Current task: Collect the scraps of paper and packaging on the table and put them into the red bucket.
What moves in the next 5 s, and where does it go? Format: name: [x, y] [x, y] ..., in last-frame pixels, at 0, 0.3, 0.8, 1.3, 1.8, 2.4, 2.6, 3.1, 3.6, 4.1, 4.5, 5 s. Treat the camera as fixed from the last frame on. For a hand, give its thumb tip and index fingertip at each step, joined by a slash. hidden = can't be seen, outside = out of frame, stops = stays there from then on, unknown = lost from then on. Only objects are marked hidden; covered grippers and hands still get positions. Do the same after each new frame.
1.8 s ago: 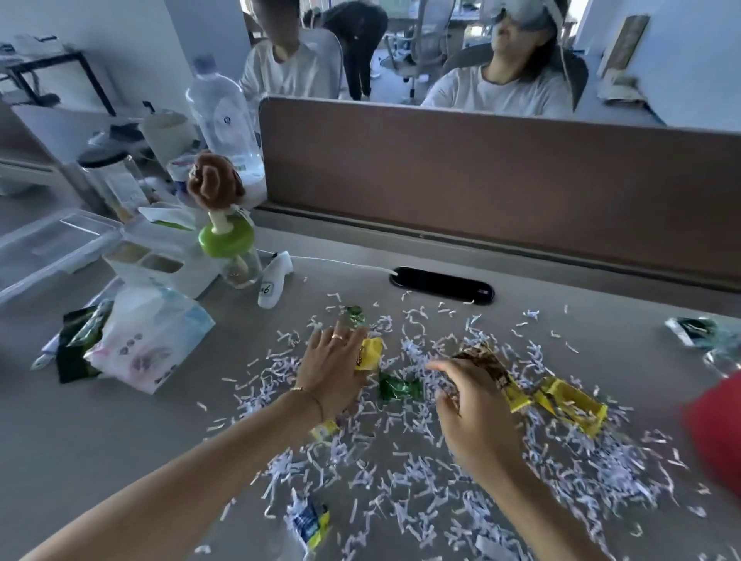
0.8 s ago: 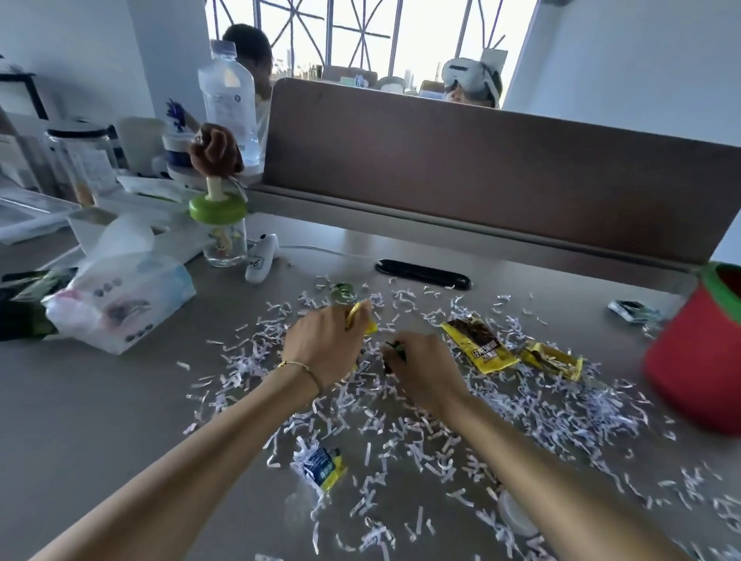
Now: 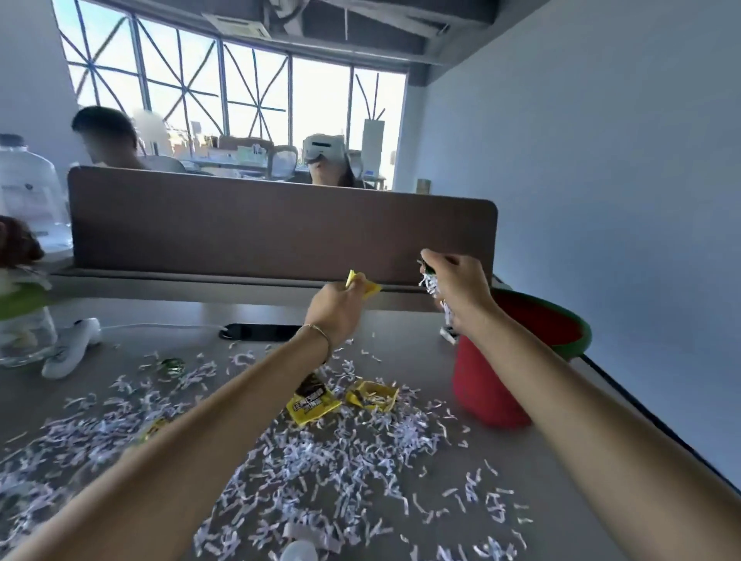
small yellow wrapper: [362, 283] [451, 260] [514, 267] hidden hidden hidden hidden hidden hidden hidden hidden hidden
dark green wrapper: [427, 267] [503, 282] hidden hidden hidden hidden hidden hidden hidden hidden hidden hidden
yellow and gold candy wrapper: [373, 396] [373, 396] [373, 396] [373, 396] [386, 401] [354, 366] [347, 367] [355, 347] [433, 267] [479, 265] [521, 301] hidden
shredded white paper scraps: [435, 291] [531, 311] [396, 439] [396, 439] [396, 439] [386, 417] [383, 411] [392, 380] [493, 274] [340, 458] stops
left hand: [361, 273]/[368, 305] [449, 243]/[447, 281] [506, 275]/[508, 279] [453, 305]/[459, 302] [394, 417]/[393, 390] [353, 367]/[354, 386] [352, 369]/[344, 395] [361, 352]/[361, 377] [437, 272]/[438, 300] [489, 266]/[489, 298] [523, 314]/[527, 293] [495, 339]/[503, 329]
right hand: [424, 253]/[424, 279] [500, 270]/[508, 292] [555, 284]/[534, 286] [501, 294]/[482, 295] [430, 382]/[417, 382] [379, 421]/[390, 401] [384, 419]/[392, 410] [392, 373]/[410, 400] [500, 252]/[503, 280] [522, 288]/[514, 293] [556, 298]/[539, 301] [535, 347]/[517, 346]

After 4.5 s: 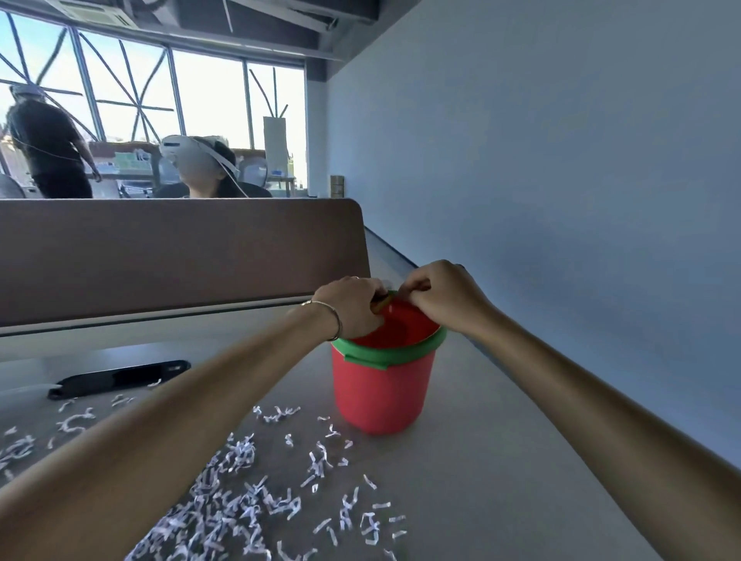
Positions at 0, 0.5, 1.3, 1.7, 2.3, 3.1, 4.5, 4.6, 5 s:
shredded white paper scraps: [226, 509] [226, 509] [226, 509] [220, 549] [243, 535] [222, 470] [372, 295] [359, 300] [380, 316]
left hand: [383, 316]/[389, 291] [341, 353]/[352, 339] [274, 550]/outside [191, 512]/[180, 509] outside/[201, 503] [144, 489]/[122, 521] [353, 259]/[347, 286] [361, 266]/[356, 291] [381, 300]/[386, 308]
right hand: [409, 295]/[395, 300] [378, 356]/[360, 358] outside/[327, 504] [246, 522]/[266, 448] [227, 520]/[263, 534] [198, 487]/[217, 469] [389, 293]/[379, 293] [396, 288]/[384, 290] [409, 289]/[398, 293]

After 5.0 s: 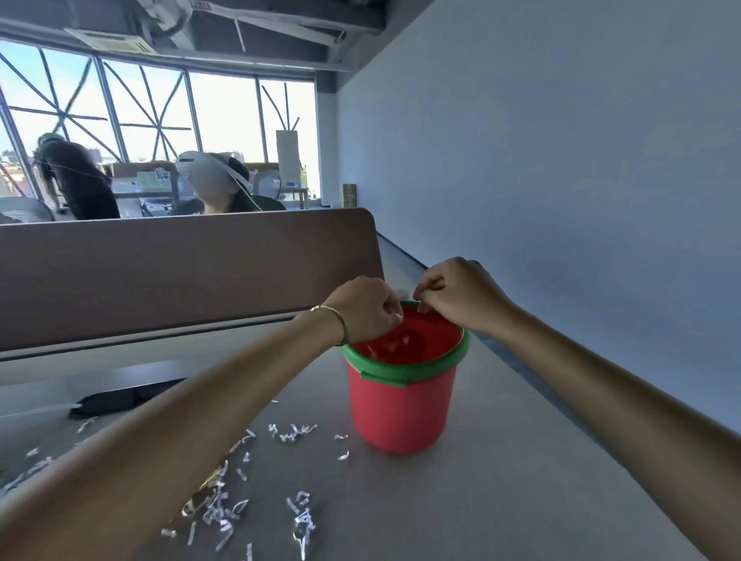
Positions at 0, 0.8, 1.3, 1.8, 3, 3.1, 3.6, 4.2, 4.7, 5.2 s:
yellow and brown snack packet: [172, 480] [172, 480] [172, 477] [104, 466] [246, 349] [270, 332] [344, 301] [411, 300] hidden hidden
shredded white paper scraps: [396, 330] outside outside [158, 485] [307, 325] [332, 302] [400, 321] outside stops
left hand: [397, 312]/[403, 320] [191, 417]/[227, 386] [152, 480]/[183, 455] [117, 479]/[96, 471] [247, 326]/[230, 367] [274, 308]/[252, 357] [338, 286]/[323, 315] [415, 301]/[396, 310] [391, 330]/[382, 313] [228, 390]/[230, 366]
right hand: [426, 300]/[414, 305] [253, 382]/[237, 377] [242, 423]/[231, 421] [132, 491]/[161, 441] [275, 309]/[303, 333] [310, 284]/[330, 312] [378, 290]/[390, 310] [446, 299]/[424, 307] [414, 302]/[393, 307] [247, 375]/[235, 353]

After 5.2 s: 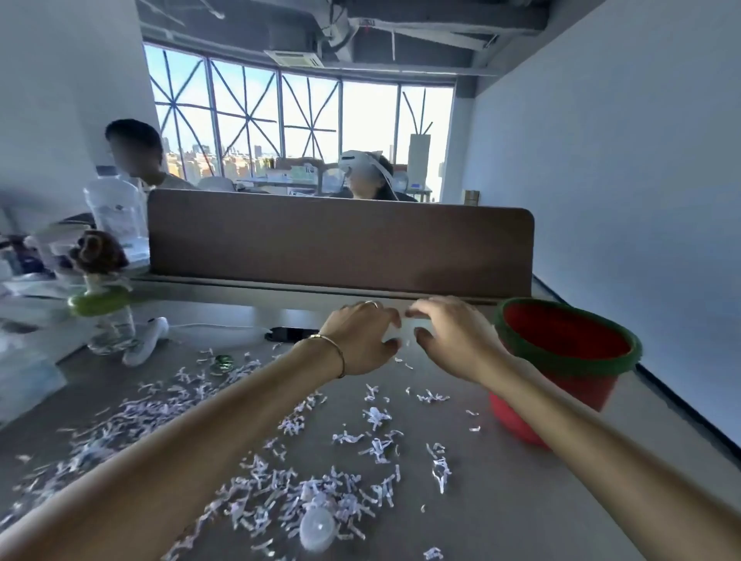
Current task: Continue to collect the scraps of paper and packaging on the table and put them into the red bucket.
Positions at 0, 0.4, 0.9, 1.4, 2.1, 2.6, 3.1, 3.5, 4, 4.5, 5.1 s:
yellow and clear wrapper: hidden hidden [198, 433] [198, 433] [202, 417] [205, 405] [298, 341] [446, 284] [553, 306] hidden hidden
shredded white paper scraps: [289, 486] [289, 486] [289, 486] [289, 486] [196, 423] [210, 405] [312, 345] [468, 306] [578, 334] [391, 434] [391, 434]
left hand: [401, 339]/[399, 323] [270, 375]/[277, 359] [243, 378]/[233, 342] [229, 367]/[210, 382] [169, 383]/[150, 401] [160, 380]/[138, 403] [235, 338]/[215, 362] [375, 284]/[366, 309] [501, 258]/[487, 286] [555, 270]/[542, 295] [572, 315]/[563, 324]
right hand: [419, 330]/[408, 312] [307, 357]/[295, 343] [286, 375]/[276, 362] [275, 375]/[284, 353] [180, 422]/[189, 403] [179, 394]/[218, 406] [288, 327]/[300, 345] [445, 273]/[460, 293] [554, 298]/[573, 316] [588, 313]/[575, 306] [606, 316]/[583, 312]

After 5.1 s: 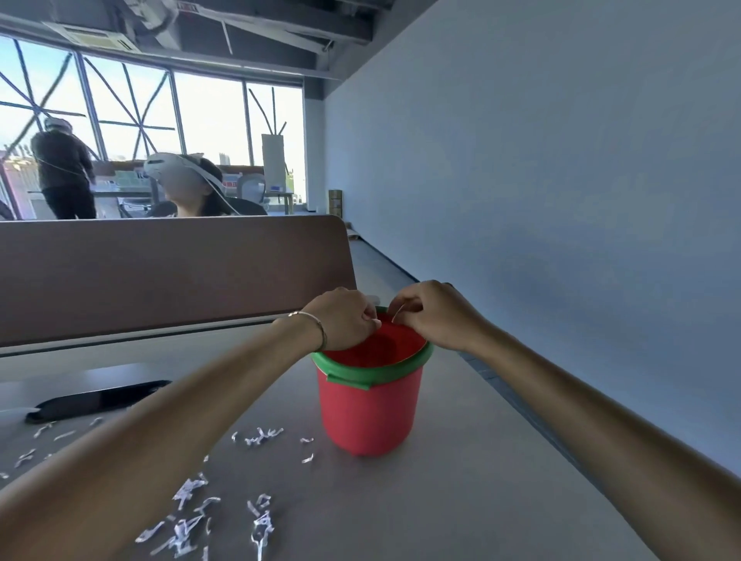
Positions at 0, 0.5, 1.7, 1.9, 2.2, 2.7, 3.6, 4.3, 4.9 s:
shredded white paper scraps: [185, 518] [185, 518] outside outside outside outside [106, 373] [331, 298] [366, 295]
left hand: [379, 319]/[375, 328] [252, 353]/[260, 356] outside outside outside outside [29, 386]/[5, 431] [292, 281]/[279, 309] [349, 274]/[340, 299]
right hand: [404, 316]/[387, 315] [298, 335]/[278, 335] outside outside outside outside [95, 358]/[133, 376] [342, 283]/[354, 306] [387, 305]/[380, 308]

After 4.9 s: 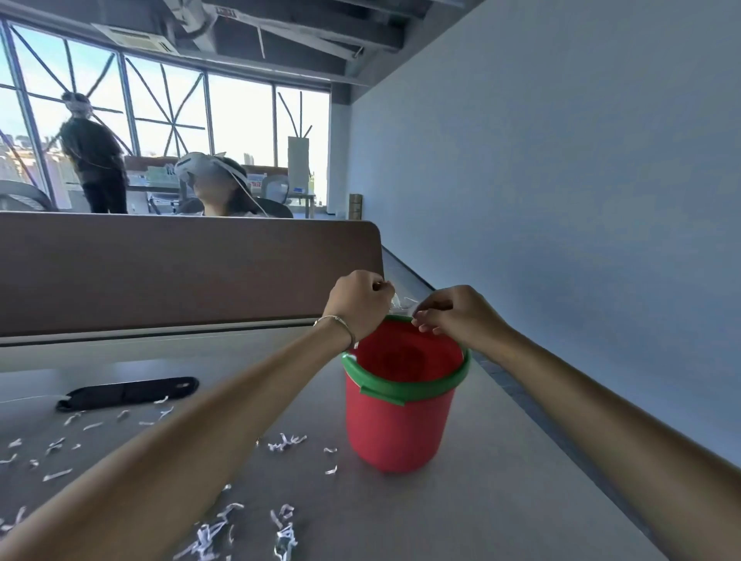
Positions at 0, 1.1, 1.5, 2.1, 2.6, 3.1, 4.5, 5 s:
shredded white paper scraps: [403, 307] outside outside outside outside [197, 506] outside outside
left hand: [385, 284]/[375, 309] [349, 349]/[357, 350] [341, 350]/[355, 356] [357, 331]/[370, 335] [227, 426]/[237, 399] [178, 477]/[190, 460] outside outside
right hand: [422, 318]/[415, 321] [385, 334]/[374, 335] [387, 341]/[377, 342] [392, 332]/[380, 335] [268, 445]/[258, 421] [236, 465]/[253, 425] outside [27, 525]/[29, 488]

